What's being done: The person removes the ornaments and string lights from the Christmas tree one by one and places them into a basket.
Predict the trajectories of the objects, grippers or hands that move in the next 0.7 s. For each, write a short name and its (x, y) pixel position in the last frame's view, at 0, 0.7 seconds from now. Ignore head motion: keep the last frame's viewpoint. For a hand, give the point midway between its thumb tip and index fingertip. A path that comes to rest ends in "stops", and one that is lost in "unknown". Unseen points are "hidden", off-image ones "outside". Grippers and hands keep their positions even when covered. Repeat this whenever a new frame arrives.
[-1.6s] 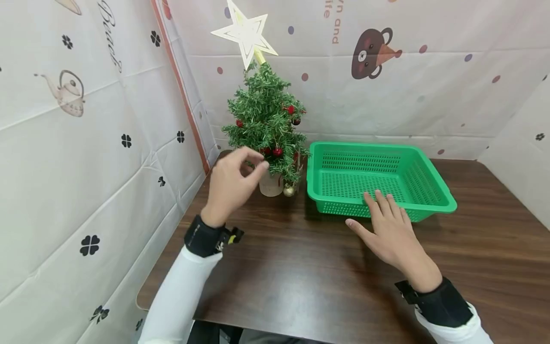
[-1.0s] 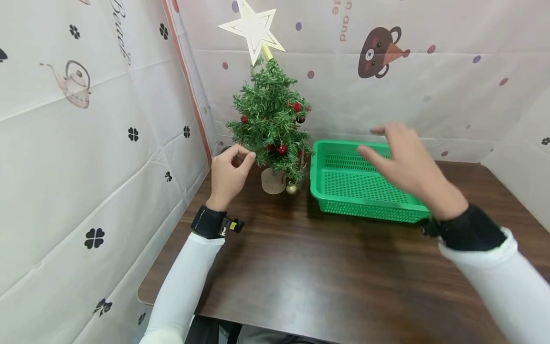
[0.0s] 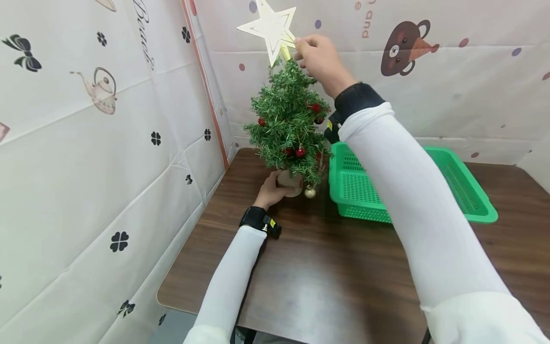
gold star tree topper: (273, 28) (286, 12)
right hand: (298, 39) (307, 13)

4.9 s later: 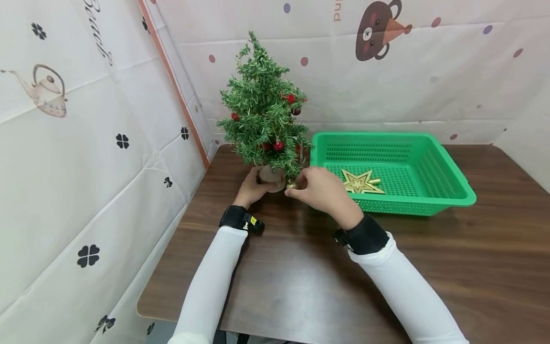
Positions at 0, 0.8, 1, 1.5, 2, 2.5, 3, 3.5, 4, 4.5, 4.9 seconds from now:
small gold ball ornament: (291, 186) (294, 182) (296, 180) (299, 176) (306, 169) (318, 159) (336, 153) (349, 161) (354, 186) hidden hidden
right hand: (293, 190) (296, 188) (297, 185) (300, 179) (307, 172) (319, 162) (338, 156) (351, 165) (359, 192) stops

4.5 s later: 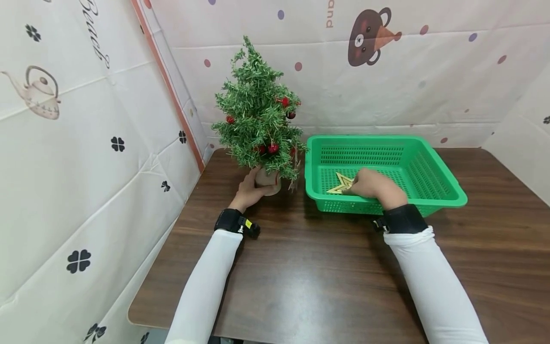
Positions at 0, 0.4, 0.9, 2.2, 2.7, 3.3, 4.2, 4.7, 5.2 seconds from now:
shiny red ball ornament: (273, 148) (273, 148) (273, 148) (277, 145) (287, 135) (298, 127) (301, 118) (296, 117) (304, 118)
right hand: (353, 193) (354, 195) (352, 190) (276, 146) (284, 136) (296, 128) (300, 118) (292, 118) (302, 117)

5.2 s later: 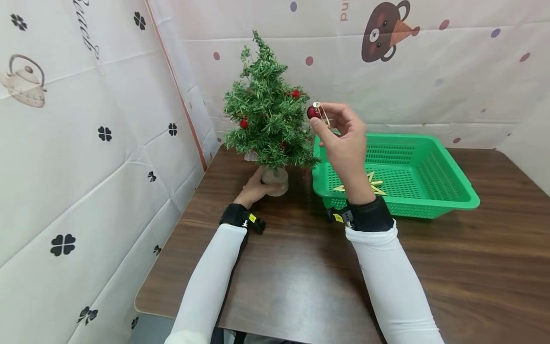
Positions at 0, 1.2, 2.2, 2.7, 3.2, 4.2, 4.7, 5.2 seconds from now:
shiny red ball ornament: (314, 112) (357, 165) hidden hidden hidden hidden hidden hidden
right hand: (318, 110) (359, 168) (371, 197) (368, 200) (358, 182) (338, 158) (326, 155) (317, 161)

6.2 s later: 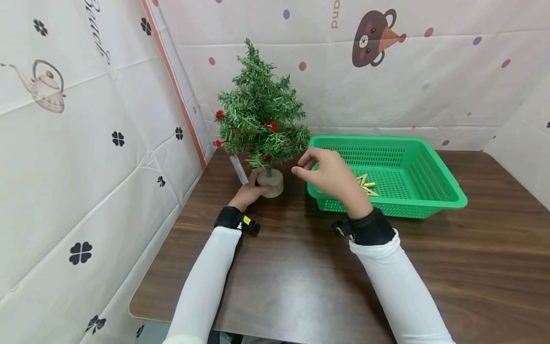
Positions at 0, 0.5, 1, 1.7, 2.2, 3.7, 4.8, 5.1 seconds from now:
right hand: (298, 169) (283, 186) (280, 189) (280, 193) (275, 190) (264, 181) (267, 174) (267, 174)

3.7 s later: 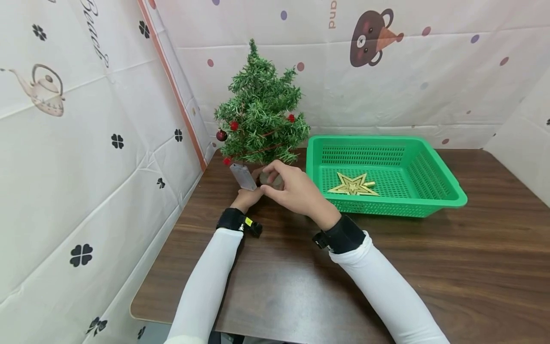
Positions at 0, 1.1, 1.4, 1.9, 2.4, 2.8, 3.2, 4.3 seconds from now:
left hand: (270, 174) (273, 174) (272, 176) (272, 173) (271, 175) (270, 176) (270, 177) (272, 187)
right hand: (263, 182) (266, 174) (266, 174) (267, 174) (266, 173) (266, 172) (263, 170) (259, 165)

